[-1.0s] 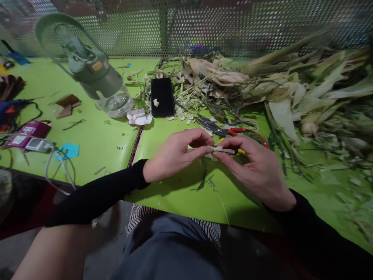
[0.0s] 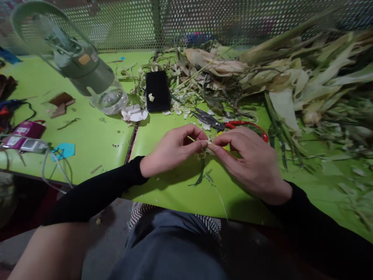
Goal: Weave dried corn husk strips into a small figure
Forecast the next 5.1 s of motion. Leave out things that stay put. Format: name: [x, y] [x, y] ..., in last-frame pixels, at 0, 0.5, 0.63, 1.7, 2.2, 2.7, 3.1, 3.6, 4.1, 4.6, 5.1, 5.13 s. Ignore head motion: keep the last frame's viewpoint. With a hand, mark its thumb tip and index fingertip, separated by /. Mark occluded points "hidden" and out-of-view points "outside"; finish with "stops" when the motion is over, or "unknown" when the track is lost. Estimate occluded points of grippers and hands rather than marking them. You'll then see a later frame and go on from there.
small woven corn husk figure: [208, 146] [210, 144] [213, 137] [209, 137] [209, 139] [209, 139] [209, 141] [211, 141] [210, 142] [212, 144] [209, 146] [209, 146]
left hand: [212, 142]/[204, 143] [214, 143]/[203, 143] [211, 145]/[205, 144] [207, 130]/[204, 136] [213, 139]/[204, 137] [212, 139]/[203, 139] [210, 142]/[210, 134] [212, 141]/[210, 137] [215, 141]/[207, 143] [208, 141]/[206, 143] [208, 144]/[204, 146] [209, 144]/[204, 147]
right hand: [210, 145]/[211, 148] [213, 143]/[211, 146] [215, 143]/[212, 145] [209, 138]/[210, 141] [206, 140]/[209, 143] [212, 139]/[212, 131] [212, 138]/[213, 137] [212, 139]/[214, 138] [212, 140]/[212, 138] [208, 143]/[208, 134] [210, 144]/[208, 142] [210, 145]/[209, 143]

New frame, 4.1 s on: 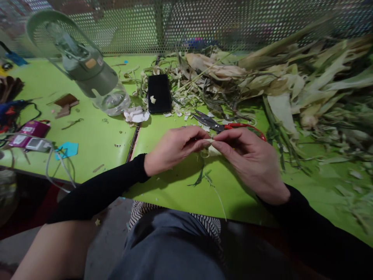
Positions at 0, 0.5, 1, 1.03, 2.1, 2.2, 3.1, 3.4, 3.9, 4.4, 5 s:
left hand: [214, 142]/[207, 144] [207, 142]/[205, 144] [208, 145]/[203, 147] [208, 145]/[203, 148] [204, 145]/[201, 148] [203, 143]/[202, 146] [207, 129]/[202, 138] [209, 139]/[201, 138] [209, 139]/[198, 143] [212, 141]/[208, 133] [207, 133]/[201, 136]
right hand: [211, 141]/[211, 139] [207, 144]/[207, 135] [209, 145]/[208, 143] [209, 145]/[208, 143] [204, 145]/[208, 137] [204, 144]/[208, 138] [206, 137]/[211, 139] [205, 138]/[209, 140] [209, 137]/[215, 147] [213, 132]/[218, 143] [203, 135]/[210, 146]

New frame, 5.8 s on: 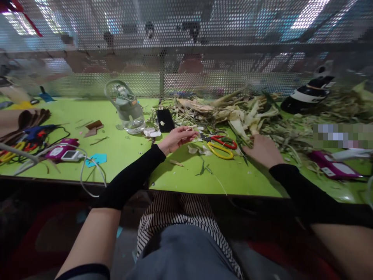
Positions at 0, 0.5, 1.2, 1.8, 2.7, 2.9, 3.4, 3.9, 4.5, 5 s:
small woven corn husk figure: [195, 131] [190, 131] [201, 135] [202, 137] [201, 133] [203, 132] [197, 136] [218, 118] [213, 125] [210, 122]
left hand: [194, 132]/[193, 130] [194, 128]/[189, 123] [201, 135]/[198, 139] [199, 138]/[196, 143] [199, 136]/[197, 132] [200, 134]/[199, 134] [198, 124]/[195, 126] [221, 119]/[213, 121] [212, 122]/[207, 123] [211, 122]/[207, 120]
right hand: [242, 146]/[247, 142] [243, 148]/[250, 147] [199, 138]/[199, 137] [202, 141]/[203, 142] [200, 138]/[202, 139] [201, 136]/[204, 135] [198, 137]/[202, 136] [220, 119]/[218, 117] [217, 122]/[218, 124] [222, 150]/[220, 146]

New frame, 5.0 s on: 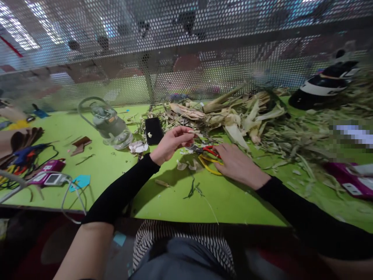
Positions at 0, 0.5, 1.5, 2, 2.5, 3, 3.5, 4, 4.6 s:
small woven corn husk figure: [194, 135] [190, 125] [189, 123] [189, 125] [190, 126] [195, 131] stops
scissors with red and yellow handles: [207, 156] [216, 149] [211, 157] stops
left hand: [195, 135]/[191, 132] [189, 124]/[186, 121] [188, 125]/[184, 123] [189, 127]/[186, 126] [190, 127]/[187, 126] [199, 134]/[195, 131] [201, 135]/[195, 135] [195, 135]/[192, 134] [187, 133]/[188, 131]
right hand: [215, 161]/[213, 156] [213, 157]/[214, 156] [215, 158]/[203, 163] [211, 155]/[208, 165] [210, 160]/[218, 165] [199, 134]/[198, 131] [200, 135]/[201, 139] [201, 131]/[200, 136] [199, 132]/[200, 136]

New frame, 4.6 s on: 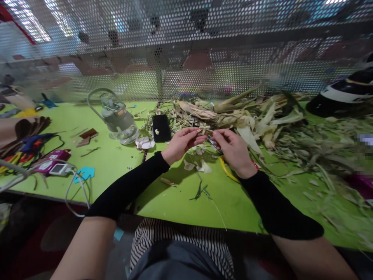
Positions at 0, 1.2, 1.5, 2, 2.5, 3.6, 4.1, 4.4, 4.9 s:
small woven corn husk figure: [205, 132] [199, 139] [198, 136] [211, 143] [206, 133] hidden hidden hidden hidden
left hand: [197, 132]/[199, 130] [203, 137]/[204, 124] [200, 135]/[199, 127] [212, 149]/[211, 143] [206, 134]/[207, 134] [201, 168]/[203, 171] [201, 176]/[205, 174] [201, 175]/[206, 175] [198, 168]/[200, 169]
right hand: [210, 132]/[210, 136] [196, 147]/[206, 157] [213, 132]/[214, 133] [210, 132]/[213, 131] [209, 131]/[207, 128] [241, 115]/[239, 117] [194, 111]/[192, 114] [185, 103]/[186, 105] [237, 120]/[237, 125]

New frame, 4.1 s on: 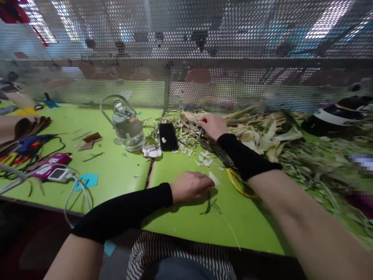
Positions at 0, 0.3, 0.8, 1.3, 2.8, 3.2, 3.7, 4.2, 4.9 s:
large pale green corn husk: [251, 145] [251, 145] [251, 145] [250, 150] [221, 155] [225, 156] [227, 156] [228, 155] [231, 156]
left hand: [207, 188]/[210, 187] [207, 188]/[211, 187] [204, 180]/[205, 181] [203, 177]/[204, 178] [222, 150]/[223, 148] [221, 144]/[218, 146] [231, 149]/[224, 147] [234, 152]/[227, 150] [235, 153]/[230, 152]
right hand: [199, 122]/[197, 125] [193, 115]/[193, 117] [243, 135]/[243, 139] [248, 157]/[260, 159] [227, 155]/[230, 153] [242, 148]/[247, 144] [236, 155]/[234, 155] [236, 157]/[234, 154] [237, 151]/[236, 157]

